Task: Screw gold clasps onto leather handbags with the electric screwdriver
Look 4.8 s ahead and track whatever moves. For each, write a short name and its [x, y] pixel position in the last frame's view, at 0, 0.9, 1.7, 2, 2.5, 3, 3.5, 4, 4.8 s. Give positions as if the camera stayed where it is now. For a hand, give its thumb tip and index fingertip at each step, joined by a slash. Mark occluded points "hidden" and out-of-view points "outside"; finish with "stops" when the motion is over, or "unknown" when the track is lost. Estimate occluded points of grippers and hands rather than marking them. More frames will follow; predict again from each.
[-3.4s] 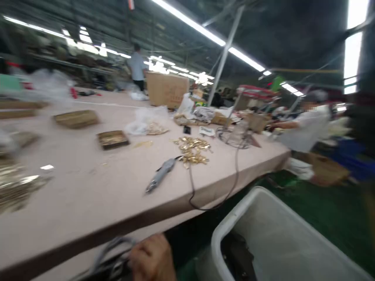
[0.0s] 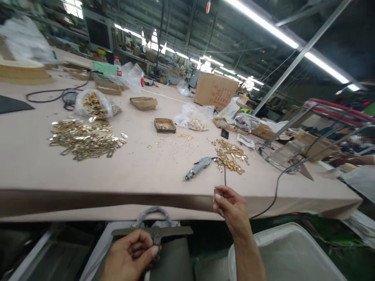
olive leather handbag: [161, 258] outside outside outside outside outside outside outside outside
gold clasp: [216, 196] [148, 254] [148, 260] [148, 256] [153, 245] [158, 231] [158, 229] [161, 234] [161, 232]
left hand: [160, 246]/[150, 251] [150, 251]/[147, 247] [151, 251]/[145, 246] [152, 245]/[152, 241] [154, 242]/[158, 237] [159, 230]/[165, 237] [160, 229]/[164, 252] [162, 234]/[166, 242] [167, 236]/[170, 239]
right hand: [216, 195]/[216, 188] [148, 242]/[150, 243] [149, 242]/[148, 243] [154, 266]/[146, 252] [161, 247]/[150, 244] [160, 230]/[159, 235] [157, 227]/[162, 238] [163, 222]/[164, 230] [166, 220]/[165, 229]

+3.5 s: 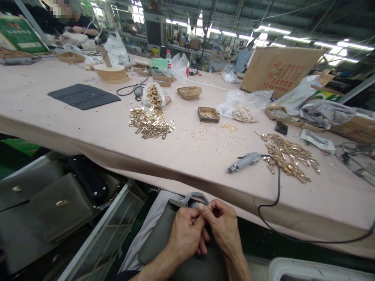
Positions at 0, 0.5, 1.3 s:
left hand: [209, 208]/[210, 229] [209, 212]/[211, 221] [214, 216]/[215, 220]
right hand: [205, 205]/[208, 217] [211, 203]/[210, 210] [213, 202]/[211, 210]

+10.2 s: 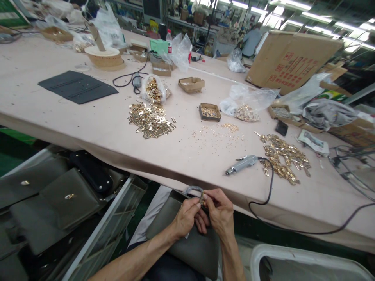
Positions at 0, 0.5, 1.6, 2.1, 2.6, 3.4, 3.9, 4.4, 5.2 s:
olive leather handbag: [185, 235] [186, 234] [185, 238] [184, 238] [185, 234] [186, 211] [187, 211] [185, 211] [185, 208]
grey electric screwdriver: [242, 165] [242, 165] [242, 165] [242, 165] [242, 165] [242, 165] [249, 170] [246, 162] [242, 160]
right hand: [207, 195]/[204, 193] [207, 196]/[206, 193] [208, 200]/[204, 198] [206, 198]/[204, 193] [205, 195]/[203, 194] [242, 159]/[252, 163] [252, 161]/[253, 160] [255, 149]/[254, 156] [248, 148]/[249, 153]

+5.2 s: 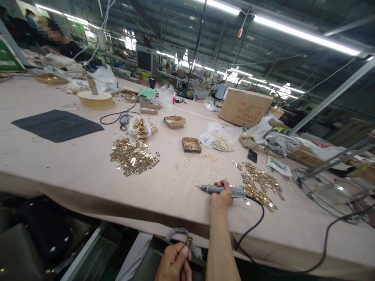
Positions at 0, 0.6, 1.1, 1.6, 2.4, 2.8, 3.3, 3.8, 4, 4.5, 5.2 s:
olive leather handbag: [167, 261] [166, 265] [166, 265] outside outside outside [161, 280] [162, 274] stops
gold clasp: [189, 241] [188, 243] [188, 242] [187, 244] [187, 247] [186, 252] [188, 248] [187, 245] stops
grey electric screwdriver: [223, 190] [224, 192] [225, 192] [234, 233] [221, 242] [226, 229] [231, 215] [209, 191] stops
left hand: [189, 246]/[191, 259] [187, 247]/[189, 261] [188, 248]/[190, 260] [188, 246]/[191, 260] [189, 250]/[191, 265] [188, 254]/[190, 271] [187, 252]/[190, 264] [184, 250]/[189, 260] stops
right hand: [225, 180]/[227, 184] [229, 181]/[228, 186] [230, 181]/[229, 187] [232, 214]/[236, 216] [200, 230]/[205, 228] unknown

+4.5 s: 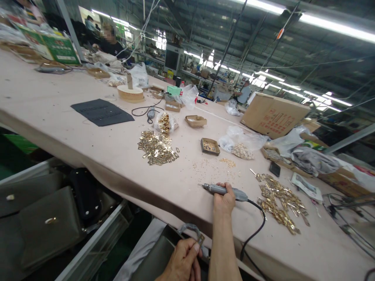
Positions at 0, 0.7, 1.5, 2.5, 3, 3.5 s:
olive leather handbag: [176, 258] [175, 259] outside outside outside [177, 273]
grey electric screwdriver: [225, 192] [225, 193] [244, 213] [241, 259] [225, 249] [246, 257]
left hand: [199, 242]/[202, 253] [198, 243]/[200, 255] [200, 244]/[203, 252] [202, 240]/[203, 250] [203, 244]/[204, 253] [204, 248]/[205, 257]
right hand: [226, 183]/[229, 187] [227, 185]/[231, 187] [245, 204]/[247, 206] [229, 241]/[232, 240] [204, 238]/[206, 240] [230, 256]/[234, 251]

